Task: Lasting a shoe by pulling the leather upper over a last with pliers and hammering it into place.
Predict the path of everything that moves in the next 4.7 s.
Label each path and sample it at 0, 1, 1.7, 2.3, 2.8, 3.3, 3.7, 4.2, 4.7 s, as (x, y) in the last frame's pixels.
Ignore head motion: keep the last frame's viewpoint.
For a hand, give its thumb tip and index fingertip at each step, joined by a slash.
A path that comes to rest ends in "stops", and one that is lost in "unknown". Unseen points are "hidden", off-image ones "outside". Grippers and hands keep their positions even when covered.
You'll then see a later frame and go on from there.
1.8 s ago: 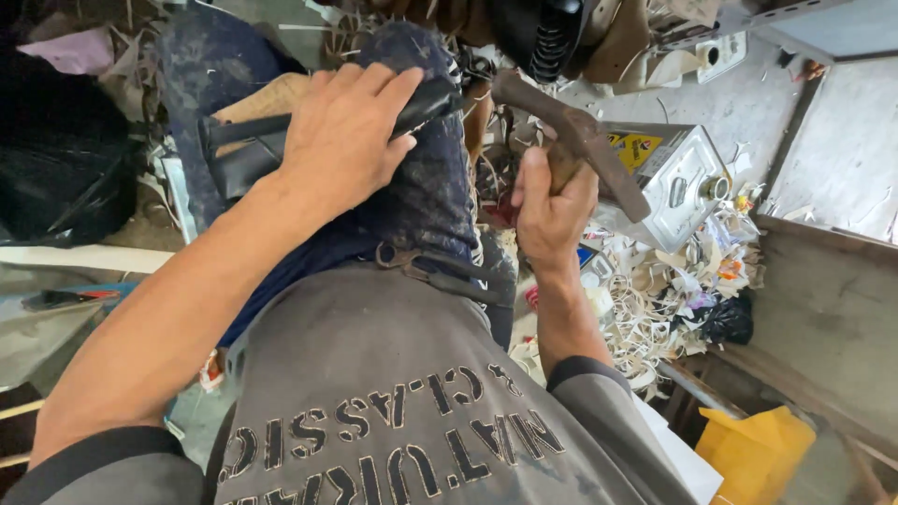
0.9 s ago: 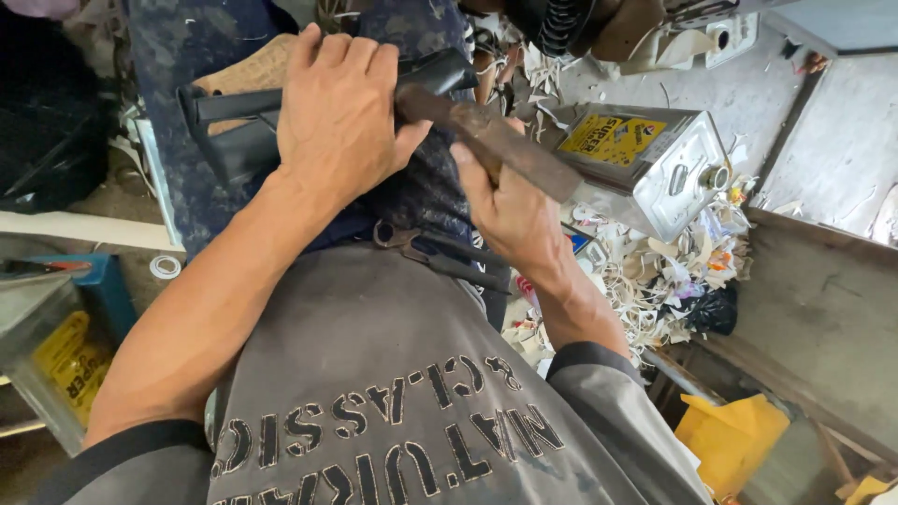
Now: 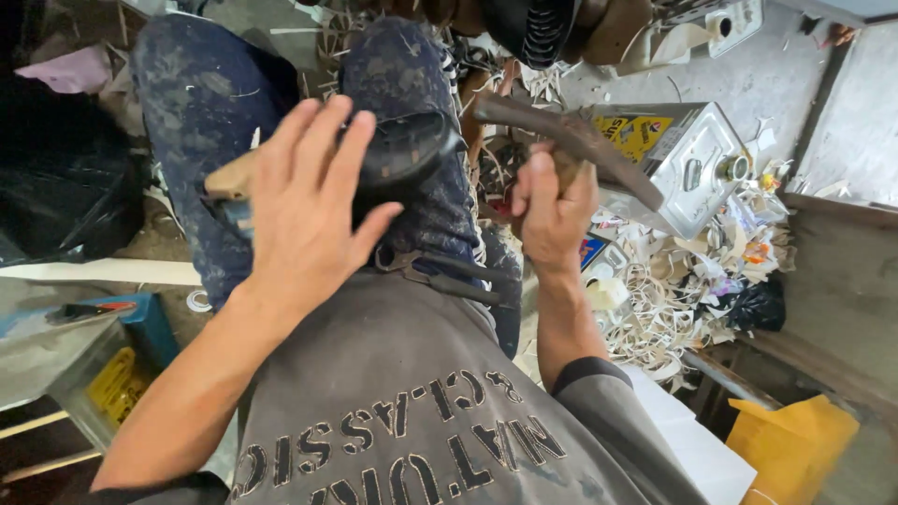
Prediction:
black leather shoe on a wooden last: (351, 161) (342, 147) (335, 146) (344, 145) (343, 138) (311, 138) (334, 122) (325, 125) (324, 122)
rusty cobbler's hammer: (568, 144) (500, 163) (448, 105) (544, 147) (614, 13) hidden hidden hidden hidden
left hand: (400, 202)/(361, 122) (347, 175)/(314, 151) (349, 174)/(317, 152) (344, 177)/(314, 150) (365, 235)/(348, 222) (316, 182)/(304, 145) (275, 112)/(341, 83) (271, 116)/(331, 83) (272, 113)/(332, 84)
right hand: (538, 155)/(526, 153) (470, 167)/(476, 156) (427, 123)/(440, 124) (509, 157)/(505, 149) (567, 12)/(562, 14) unknown

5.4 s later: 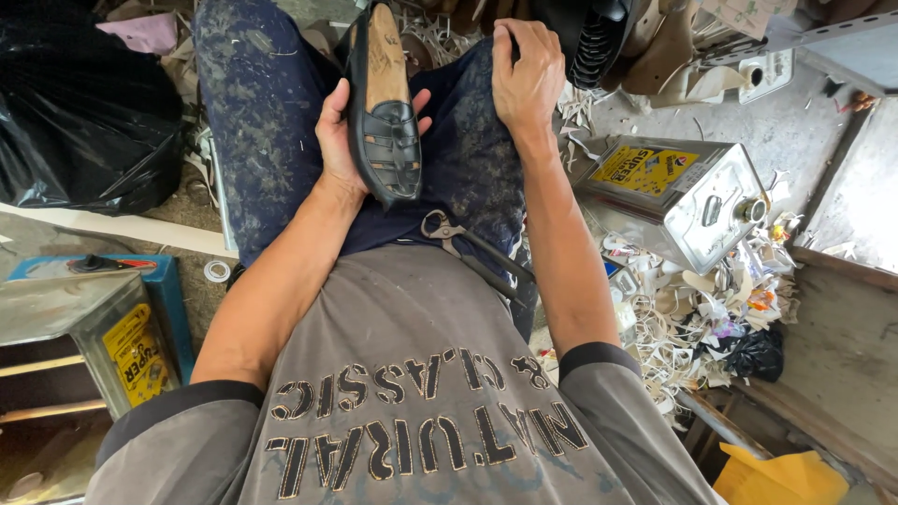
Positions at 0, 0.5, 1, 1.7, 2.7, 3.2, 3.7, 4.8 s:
black leather shoe on a wooden last: (382, 105) (394, 138) (406, 175) (416, 200) (423, 203) (415, 201) (385, 126) (399, 122)
rusty cobbler's hammer: hidden hidden hidden (494, 309) (458, 273) (439, 254) (567, 203) hidden
left hand: (342, 84)/(397, 70) (366, 104)/(424, 109) (381, 153)/(406, 170) (390, 181)/(418, 212) (386, 198)/(413, 217) (377, 186)/(413, 211) (324, 108)/(405, 117) (311, 94)/(309, 76)
right hand: (505, 30)/(498, 25) (590, 4)/outside outside (446, 331)/(433, 279) (407, 291)/(391, 271) (382, 279)/(372, 257) (556, 187)/(552, 203) outside

